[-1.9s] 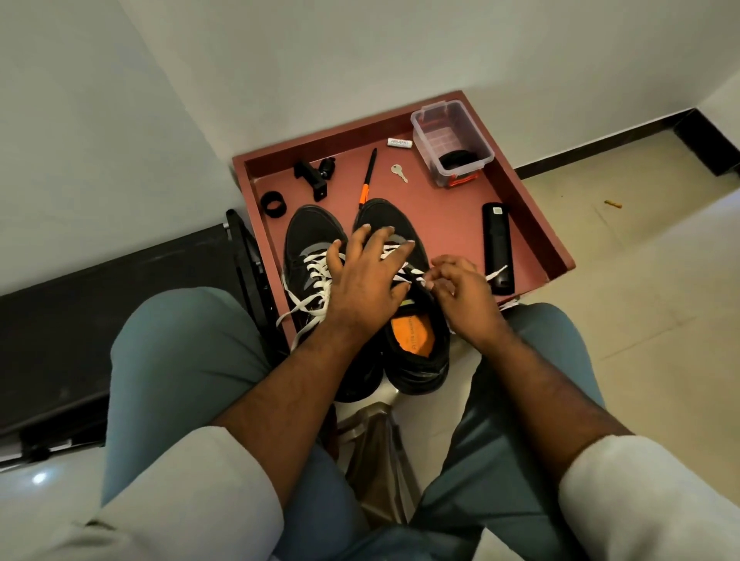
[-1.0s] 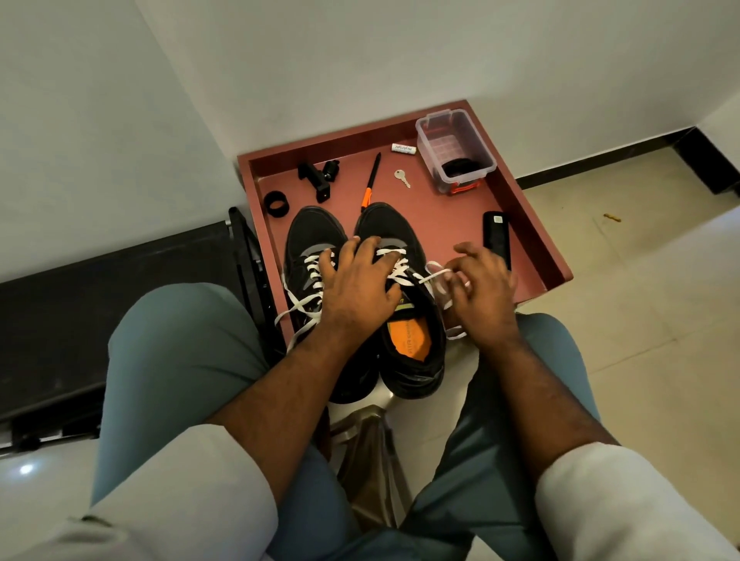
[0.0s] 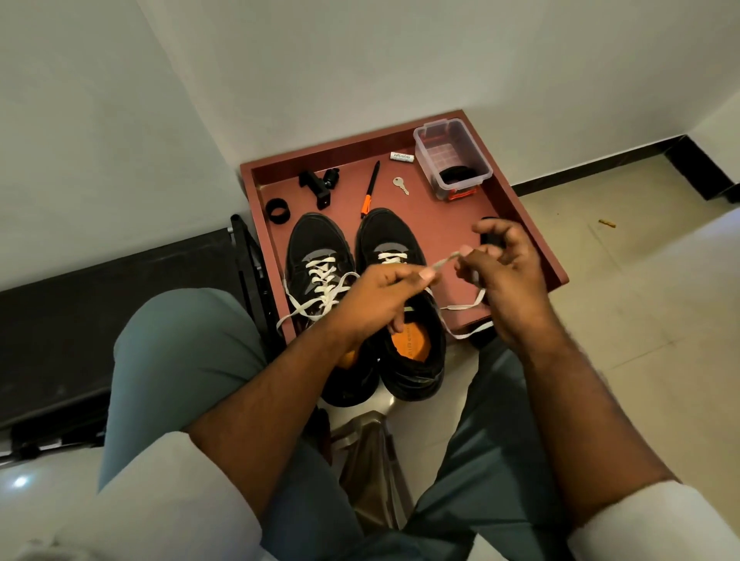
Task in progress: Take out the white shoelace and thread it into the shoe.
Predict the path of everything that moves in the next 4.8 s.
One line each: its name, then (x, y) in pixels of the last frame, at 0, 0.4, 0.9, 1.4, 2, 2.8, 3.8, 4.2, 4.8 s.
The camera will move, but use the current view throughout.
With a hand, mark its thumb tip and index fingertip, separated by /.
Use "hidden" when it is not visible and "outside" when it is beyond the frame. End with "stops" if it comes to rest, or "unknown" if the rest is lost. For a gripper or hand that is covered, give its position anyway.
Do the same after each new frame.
white shoelace: (439, 266) (421, 277) (400, 282) (396, 278) (395, 276) (391, 277) (391, 277) (382, 279) (395, 275)
left hand: (428, 272)/(437, 270) (387, 291)/(394, 311) (368, 284)/(368, 294) (377, 283)/(382, 272) (396, 297)/(386, 296) (374, 298)/(375, 287) (329, 230)/(328, 224) (248, 233)/(249, 239) (380, 286)/(380, 288)
right hand: (466, 251)/(474, 226) (506, 224)/(516, 204) (450, 274)/(445, 262) (409, 293)/(403, 271) (405, 291)/(397, 286) (393, 292)/(389, 289) (411, 309)/(422, 292) (418, 301)/(423, 293) (435, 289)/(428, 269)

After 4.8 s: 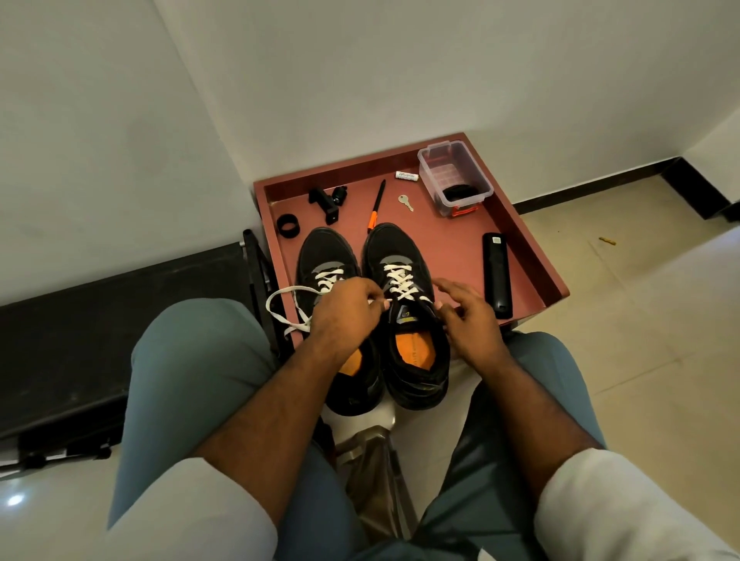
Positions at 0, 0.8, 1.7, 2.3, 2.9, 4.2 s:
left hand: (385, 297)/(385, 299) (369, 283)/(379, 249) (423, 308)/(429, 300) (424, 303)/(424, 284) (407, 295)/(414, 285) (405, 298)/(374, 252)
right hand: (438, 300)/(432, 281) (425, 312)/(427, 302) (434, 308)/(429, 302) (435, 302)/(429, 303) (438, 301)/(430, 293) (457, 322)/(446, 328)

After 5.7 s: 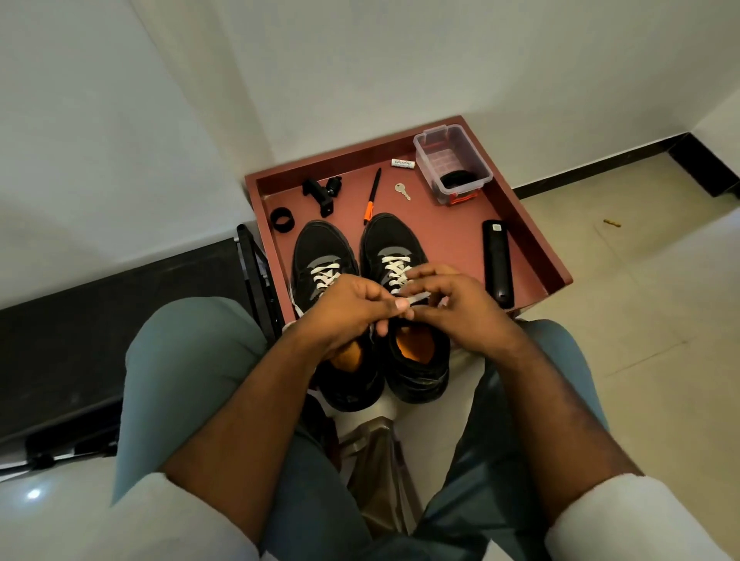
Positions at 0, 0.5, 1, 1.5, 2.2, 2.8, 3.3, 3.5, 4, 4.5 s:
white shoelace: (402, 287) (399, 286) (396, 280) (399, 281) (395, 292) (401, 289) (399, 281) (402, 283) (427, 264) (450, 247)
left hand: (404, 300)/(402, 314) (397, 300)/(390, 309) (387, 315)/(391, 305) (382, 301)/(388, 303) (211, 228)/(185, 206) (320, 273)/(308, 259) (386, 274)/(388, 279) (383, 241)/(389, 252) outside unknown
right hand: (406, 314)/(397, 293) (409, 304)/(401, 293) (408, 297)/(406, 291) (401, 301)/(397, 303) (451, 297)/(454, 284) (451, 298)/(446, 302) (420, 283)/(423, 261) (433, 251)/(420, 237) outside unknown

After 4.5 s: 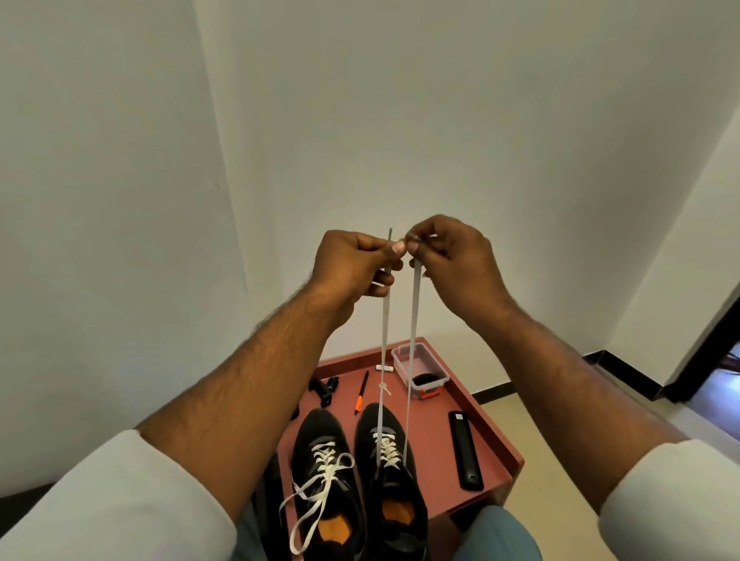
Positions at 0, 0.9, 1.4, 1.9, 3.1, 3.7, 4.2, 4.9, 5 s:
white shoelace: (394, 393) (391, 391) (377, 403) (387, 421) (382, 428) (381, 449) (387, 457) stops
left hand: (403, 246)/(403, 250) (401, 247)/(400, 245) (388, 246)/(381, 253) (380, 372)/(371, 345) (383, 409)/(384, 406) (243, 389)/(248, 398) (368, 454)/(366, 482) (367, 459)/(366, 459) (359, 446)/(358, 446)
right hand: (410, 240)/(407, 233) (404, 285)/(394, 273) (379, 366)/(357, 355) (385, 335)/(373, 328) (389, 412)/(383, 417) (457, 399)/(454, 397) (411, 454)/(420, 484) (432, 421)/(431, 413) (435, 410)/(431, 400)

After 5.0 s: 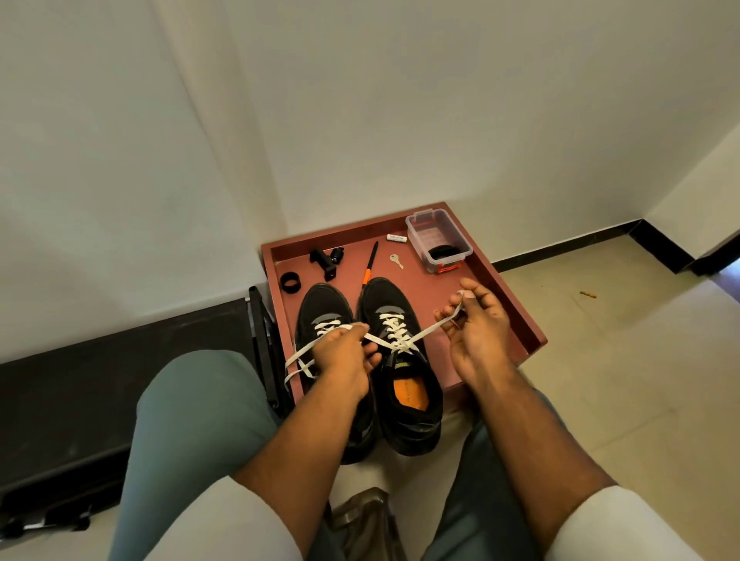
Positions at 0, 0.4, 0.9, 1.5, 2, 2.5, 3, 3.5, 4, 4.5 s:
white shoelace: (401, 340) (396, 345) (399, 309) (413, 293) (413, 296) (404, 294) (399, 314) (394, 319) (397, 332) (394, 335)
left hand: (368, 328)/(367, 328) (290, 256)/(300, 260) (376, 85)/(380, 96) (447, 53)/(446, 45) (472, 38)/(472, 17) (445, 30)/(444, 18) (407, 347)/(401, 338) (406, 335)/(402, 337) (377, 337)/(372, 325) (371, 348)/(366, 345)
right hand: (463, 294)/(458, 282) (516, 212)/(509, 191) (465, 64)/outside (472, 65)/(467, 56) (473, 56)/(462, 45) (394, 307)/(384, 309) (415, 296)/(405, 301) (407, 338)/(404, 327) (417, 343)/(422, 339) (425, 355)/(417, 346)

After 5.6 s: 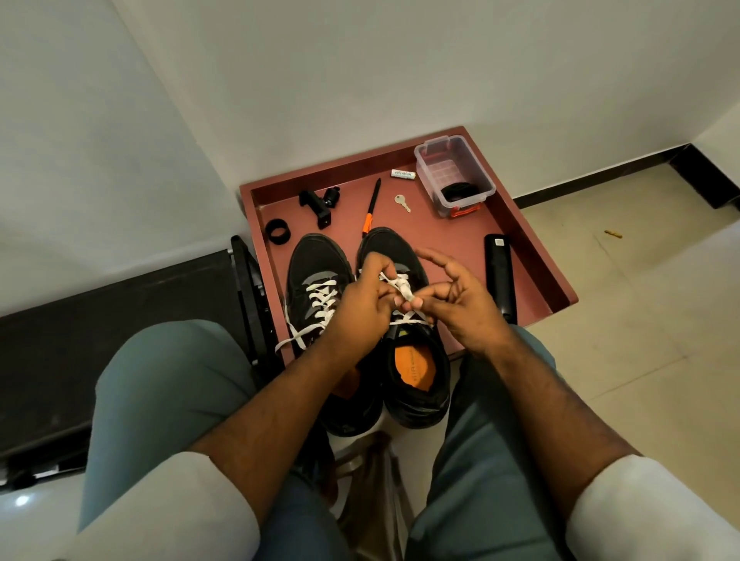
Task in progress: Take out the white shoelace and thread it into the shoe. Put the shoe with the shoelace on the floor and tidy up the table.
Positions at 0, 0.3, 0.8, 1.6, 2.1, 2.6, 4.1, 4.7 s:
black sneaker with orange insole: (406, 330) (406, 330) (406, 330) (406, 330) (406, 330) (403, 330) outside outside
black sneaker with orange insole: (326, 327) (326, 327) (326, 327) (326, 327) (326, 327) (328, 328) outside outside
white shoelace: (402, 297) (402, 299) (401, 298) (408, 295) (405, 306) (401, 309) outside outside
left hand: (392, 295)/(393, 275) (393, 300)/(400, 278) (392, 278)/(390, 286) (411, 300)/(408, 320) (343, 311)/(342, 323) (368, 408)/(361, 392) outside outside
right hand: (414, 300)/(416, 256) (412, 307)/(400, 281) (408, 301)/(419, 299) (413, 300)/(431, 294) (465, 301)/(479, 302) (407, 416)/(405, 377) outside outside

